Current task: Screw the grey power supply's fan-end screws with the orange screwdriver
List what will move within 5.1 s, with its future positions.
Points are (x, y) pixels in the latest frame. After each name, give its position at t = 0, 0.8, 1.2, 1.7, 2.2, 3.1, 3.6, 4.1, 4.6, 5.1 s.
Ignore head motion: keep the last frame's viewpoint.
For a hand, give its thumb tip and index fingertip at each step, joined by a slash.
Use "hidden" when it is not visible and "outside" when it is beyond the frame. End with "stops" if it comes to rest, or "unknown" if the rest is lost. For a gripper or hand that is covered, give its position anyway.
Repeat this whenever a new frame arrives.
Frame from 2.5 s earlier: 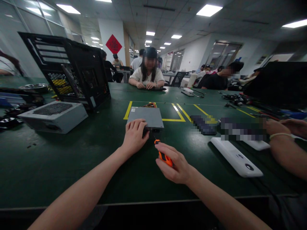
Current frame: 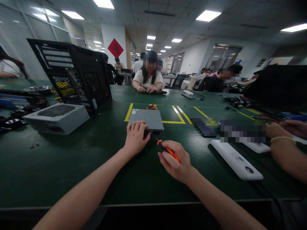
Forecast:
orange and black screwdriver: (165, 149) (165, 150) (164, 150) (165, 150) (164, 150) (166, 149) (182, 144) (186, 145) (187, 149) (194, 170)
left hand: (148, 133)/(148, 127) (148, 133)/(148, 127) (148, 133)/(148, 127) (148, 133)/(148, 127) (149, 134)/(148, 127) (149, 134)/(148, 127) (143, 131)/(143, 127) (148, 146)/(148, 146) (154, 144)/(156, 143) (160, 151)/(162, 151)
right hand: (164, 157)/(160, 157) (163, 158)/(158, 158) (162, 157)/(160, 157) (164, 158)/(159, 158) (164, 160)/(159, 161) (166, 158)/(162, 159) (181, 147)/(187, 145) (183, 140)/(184, 138) (192, 138)/(192, 140) (291, 208)/(242, 216)

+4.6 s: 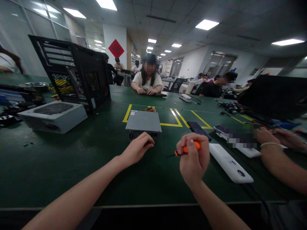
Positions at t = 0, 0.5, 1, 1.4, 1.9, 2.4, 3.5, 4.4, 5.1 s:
orange and black screwdriver: (184, 150) (190, 170) (184, 173) (190, 180) (200, 188) (187, 182) (160, 168) (162, 163) (173, 153)
small screw: hidden (161, 153) (161, 156) (162, 163) (162, 160) (157, 151) (156, 136) (158, 134) hidden
left hand: (152, 145)/(154, 144) (158, 152)/(160, 152) (159, 155)/(160, 154) (159, 162)/(162, 163) (158, 159)/(161, 161) (156, 151)/(157, 150) (151, 138)/(154, 138) (152, 139)/(154, 139) (144, 136)/(146, 124)
right hand: (189, 141)/(188, 142) (270, 201)/(231, 211) (245, 199)/(219, 214) (232, 191)/(215, 194) (219, 195)/(218, 189) (187, 186)/(185, 179) (160, 168)/(158, 161) (163, 162)/(161, 157) (171, 154)/(171, 147)

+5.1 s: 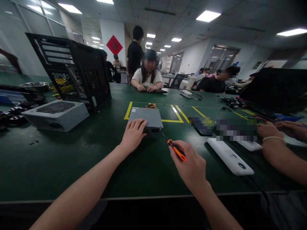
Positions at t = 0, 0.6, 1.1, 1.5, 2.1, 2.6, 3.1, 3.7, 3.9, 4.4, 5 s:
orange and black screwdriver: (175, 148) (166, 137) (153, 145) (155, 147) (159, 148) (158, 150) (159, 152) (158, 150) (162, 147) (158, 149) (157, 148)
left hand: (145, 133)/(148, 121) (141, 129)/(144, 119) (141, 130)/(144, 119) (131, 118)/(127, 113) (133, 119)/(132, 115) (145, 129)/(145, 120) (146, 130)/(144, 121) (146, 129)/(142, 121) (146, 129)/(143, 121) (144, 128)/(142, 120) (144, 128)/(142, 120)
right hand: (173, 149)/(173, 142) (163, 138)/(164, 138) (151, 155)/(143, 155) (152, 158)/(147, 155) (151, 159)/(153, 155) (150, 161)/(153, 158) (151, 160)/(152, 158) (153, 156)/(154, 152) (155, 153)/(159, 150) (148, 160)/(152, 151) (150, 157)/(154, 154)

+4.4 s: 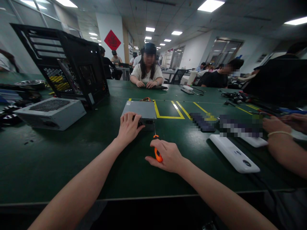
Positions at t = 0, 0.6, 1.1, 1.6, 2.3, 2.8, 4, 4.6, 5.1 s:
orange and black screwdriver: (157, 148) (157, 146) (157, 146) (159, 145) (160, 145) (160, 144) (162, 143) (169, 140) (172, 137)
left hand: (143, 125)/(141, 117) (142, 125)/(141, 117) (142, 125)/(140, 116) (142, 125)/(140, 117) (143, 125)/(140, 116) (150, 126)/(143, 116) (151, 124)/(143, 115) (151, 125)/(143, 115) (144, 131)/(143, 118)
right hand: (146, 159)/(151, 149) (148, 155)/(153, 153) (150, 154)/(153, 152) (151, 152)/(153, 146) (151, 151)/(155, 146) (151, 152)/(155, 145) (155, 147)/(156, 148) (165, 143)/(162, 145) (177, 118)/(176, 127)

